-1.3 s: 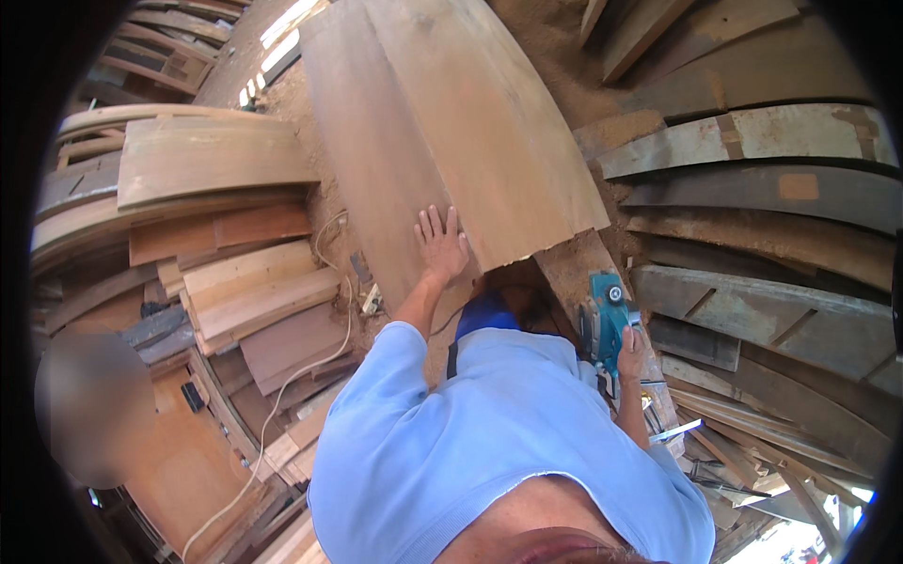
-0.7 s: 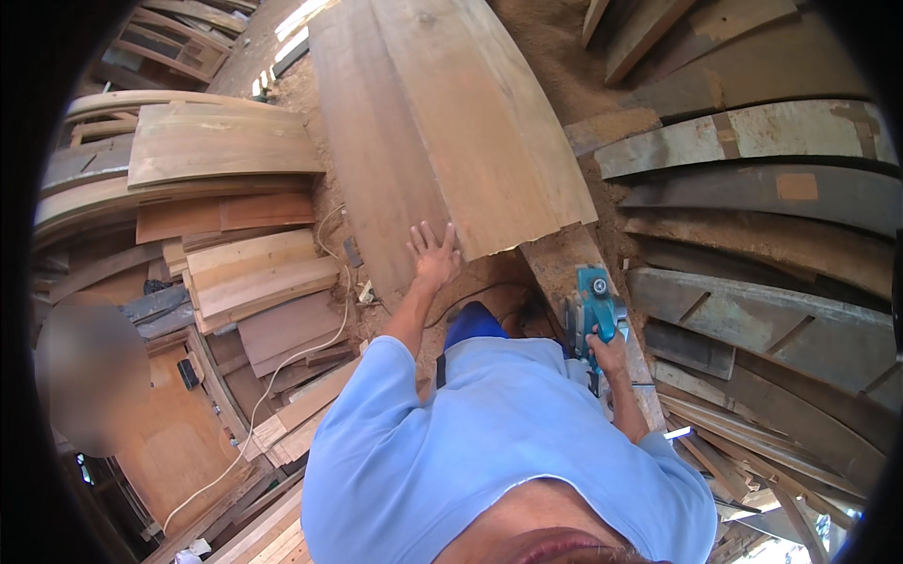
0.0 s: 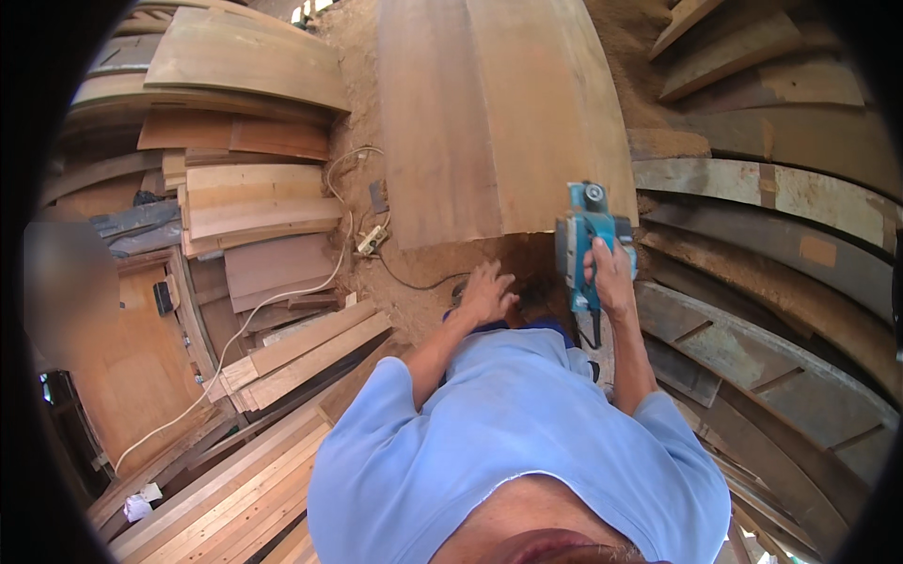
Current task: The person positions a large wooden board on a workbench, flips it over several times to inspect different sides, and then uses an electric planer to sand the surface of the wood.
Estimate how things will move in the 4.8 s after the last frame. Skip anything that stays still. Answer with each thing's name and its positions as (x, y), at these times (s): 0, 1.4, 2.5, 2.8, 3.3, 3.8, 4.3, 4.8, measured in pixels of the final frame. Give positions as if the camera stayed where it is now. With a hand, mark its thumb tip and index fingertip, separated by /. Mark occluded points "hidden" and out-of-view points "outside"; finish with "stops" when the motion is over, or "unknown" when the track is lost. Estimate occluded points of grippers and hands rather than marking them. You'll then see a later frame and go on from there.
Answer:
teal electric planer: (593, 247) (499, 174) (480, 61) (470, 25) (471, 7) (486, 112) (500, 247) (478, 169)
black power cord: (427, 286) (472, 301) (417, 154) (412, 129) (411, 99) (430, 174) (392, 273) (377, 253)
left hand: (509, 300)/(511, 275) (470, 312)/(466, 312) (460, 187)/(441, 161) (501, 167)/(483, 137) (510, 167)/(493, 137) (452, 176)/(443, 155) (351, 241)/(370, 227) (312, 242)/(325, 227)
right hand: (596, 240)/(592, 254) (491, 169)/(501, 189) (470, 40)/(479, 64) (460, 2)/(467, 23) outside/(471, 0) (486, 96)/(490, 117) (495, 265)/(503, 271) (468, 164)/(482, 181)

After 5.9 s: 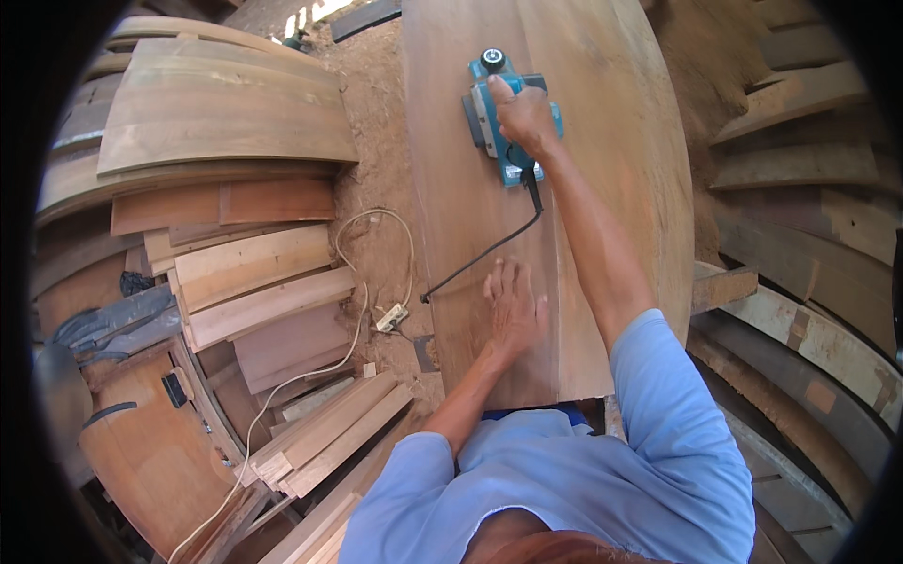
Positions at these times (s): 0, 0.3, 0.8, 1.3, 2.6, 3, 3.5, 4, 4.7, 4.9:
teal electric planer: (508, 118) (502, 70) (500, 37) (542, 195) (540, 340) (532, 278) (523, 160) (512, 79) (512, 52) (539, 128)
black power cord: (451, 278) (447, 230) (446, 175) (463, 257) (423, 367) (426, 329) (450, 281) (447, 233) (443, 168) (456, 197)
left hand: (542, 301)/(524, 266) (549, 242)/(528, 203) (554, 238)/(547, 202) (484, 273)/(454, 243) (414, 351)/(395, 329) (430, 319)/(402, 295) (518, 290)/(493, 252) (555, 244)/(526, 205) (552, 243)/(525, 207) (542, 233)/(519, 197)
right hand: (491, 80)/(506, 115) (489, 30)/(503, 67) (492, 1)/(499, 25) (542, 170)/(546, 195) (533, 345)/(536, 345) (522, 264)/(528, 276) (508, 127)/(519, 165) (501, 40)/(510, 73) (501, 13)/(509, 38) (533, 91)/(539, 118)

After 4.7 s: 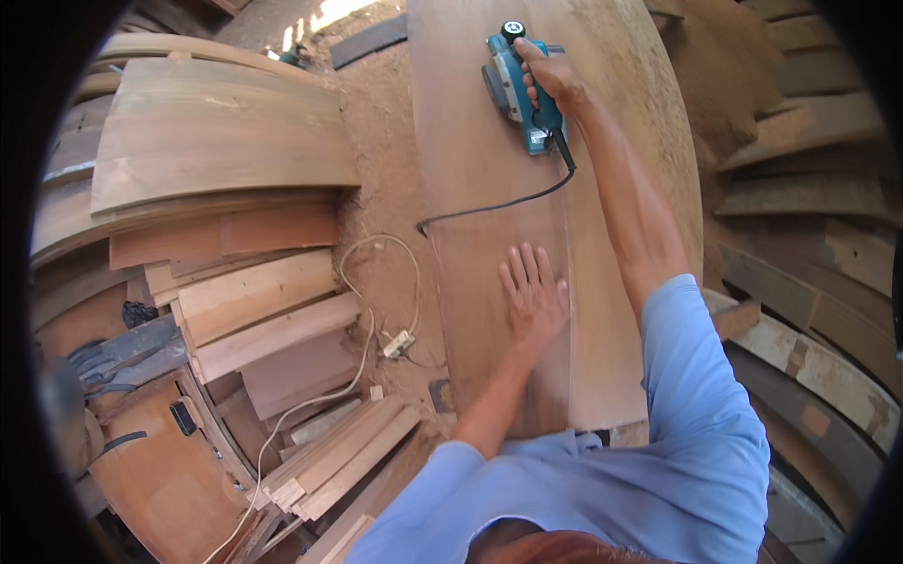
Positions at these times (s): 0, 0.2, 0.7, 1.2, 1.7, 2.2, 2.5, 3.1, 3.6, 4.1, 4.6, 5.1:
teal electric planer: (526, 87) (556, 177) (576, 394) (574, 417) (571, 318) (568, 208) (559, 148) (541, 52) (560, 163) (572, 394) (561, 256) (553, 161)
black power cord: (454, 214) (470, 249) (473, 414) (480, 411) (483, 367) (484, 360) (478, 315) (457, 198) (469, 236) (470, 406) (487, 416) (477, 291)
left hand: (563, 287)/(537, 252) (554, 278)/(531, 243) (490, 401)/(469, 375) (481, 399)/(456, 377) (521, 381)/(492, 352) (566, 319)/(529, 283) (564, 280)/(525, 245) (565, 272)/(530, 239) (550, 264)/(523, 233) (487, 375)/(462, 350) (495, 376)/(468, 349) (499, 381)/(472, 354)
right hand: (516, 45)/(524, 71) (551, 139)/(555, 165) (570, 414)/(571, 401) (568, 437)/(571, 423) (569, 311)/(567, 319) (563, 176)/(565, 211) (553, 108)/(559, 150) (528, 5)/(532, 34) (559, 133)/(562, 157) (566, 419)/(568, 405) (552, 241)/(554, 259) (547, 107)/(550, 135)

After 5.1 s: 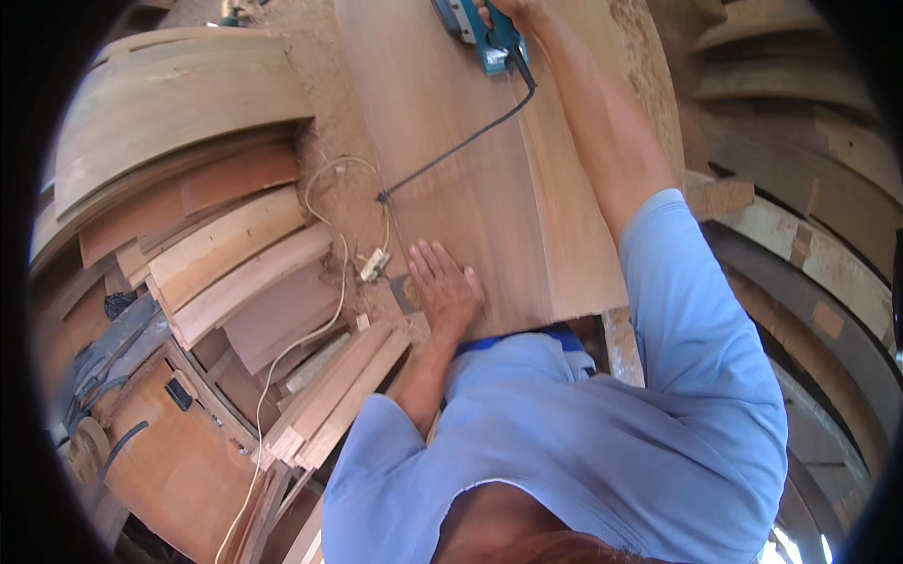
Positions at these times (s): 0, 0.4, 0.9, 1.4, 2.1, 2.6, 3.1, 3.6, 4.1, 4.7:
teal electric planer: (483, 24) (528, 159) (545, 345) (526, 250) (515, 341) (462, 249) (462, 298) (443, 311) (397, 201) (390, 53)
black power cord: (423, 169) (451, 245) (446, 365) (446, 274) (446, 314) (376, 328) (394, 354) (400, 358) (372, 314) (352, 196)
left hand: (469, 273)/(434, 245) (459, 258)/(423, 234) (434, 344)/(396, 333) (423, 289)/(424, 284) (437, 287)/(429, 280) (336, 326)/(341, 321) (364, 349)/(367, 343) (365, 340)/(369, 335) (338, 309)/(342, 305) (385, 234)/(386, 223)
right hand: outside/(476, 1) (515, 140)/(523, 160) (546, 373)/(547, 357) (514, 252)/(519, 248) (514, 372)/(516, 358) (451, 245)/(466, 251) (455, 309)/(466, 310) (437, 333)/(450, 321) (382, 198)/(406, 211) (378, 1)/(387, 27)

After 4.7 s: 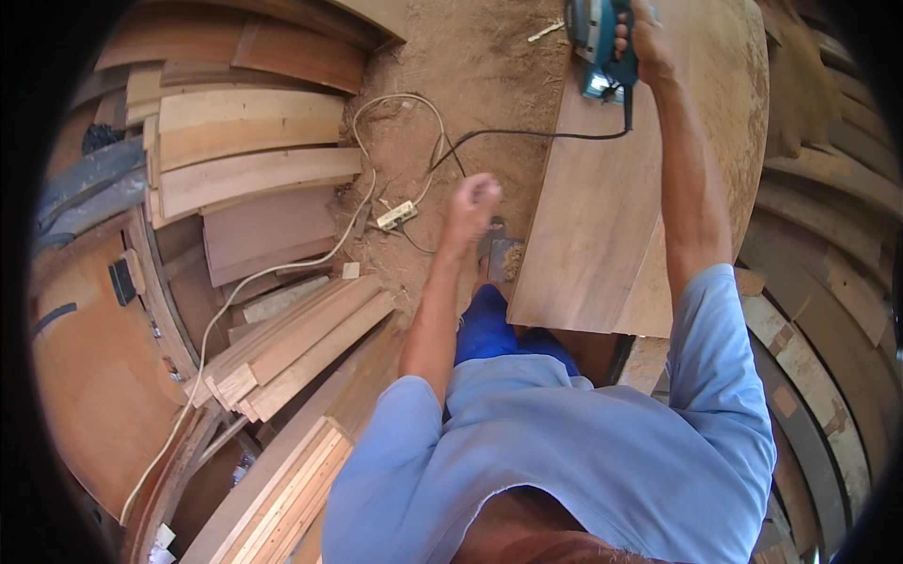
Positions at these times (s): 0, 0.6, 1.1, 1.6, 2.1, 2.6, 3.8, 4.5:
teal electric planer: (601, 39) (587, 136) (529, 318) (529, 280) (555, 175) (581, 52) outside (556, 277)
black power cord: (473, 134) (521, 180) (411, 286) (408, 275) (410, 232) (504, 128) (525, 14) (435, 235)
left hand: (493, 188)/(487, 179) (492, 154)/(518, 165) (371, 266)/(389, 252) (365, 267)/(380, 255) (366, 224)/(381, 213) (455, 163)/(460, 159) (540, 186)/(526, 186) (384, 189)/(424, 190)
right hand: outside/(615, 20) (613, 109)/(600, 130) (525, 338)/(523, 336) (523, 298)/(520, 294) (556, 163)/(543, 187) (591, 22)/(579, 52) outside (552, 304)/(547, 303)

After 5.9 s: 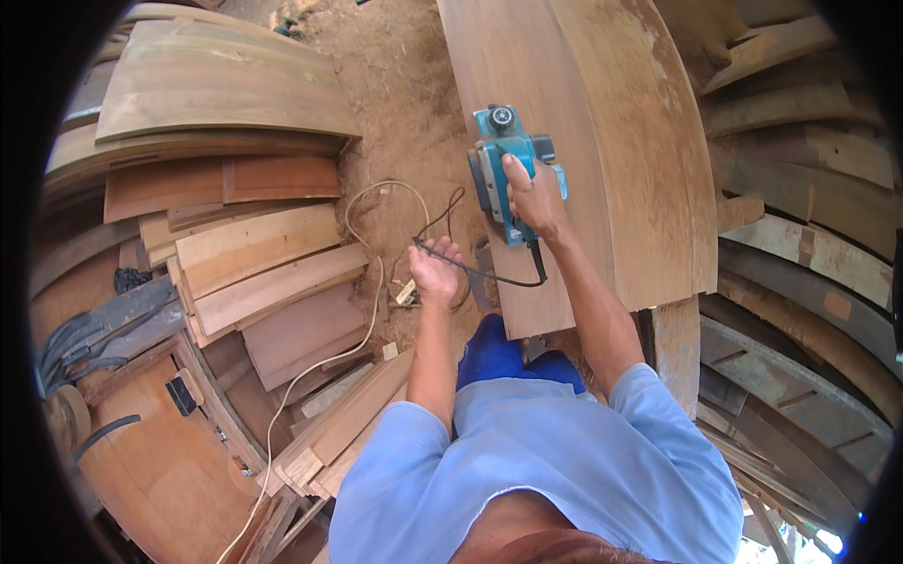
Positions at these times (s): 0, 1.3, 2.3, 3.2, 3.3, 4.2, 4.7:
teal electric planer: (512, 172) outside (552, 331) (531, 221) (529, 206) (487, 57) outside
black power cord: (433, 251) (435, 99) (449, 295) (433, 273) (435, 265) (463, 210) (437, 103)
left hand: (408, 246)/(433, 240) (501, 249)/(492, 243) (393, 259)/(426, 248) (392, 260)/(415, 253) (400, 252)/(424, 246) (479, 222)/(465, 217) (493, 235)/(485, 227)
right hand: (506, 156)/(511, 183) outside (552, 359)/(557, 349) (525, 224)/(530, 237) (521, 204)/(526, 220) (474, 29)/(482, 61) outside

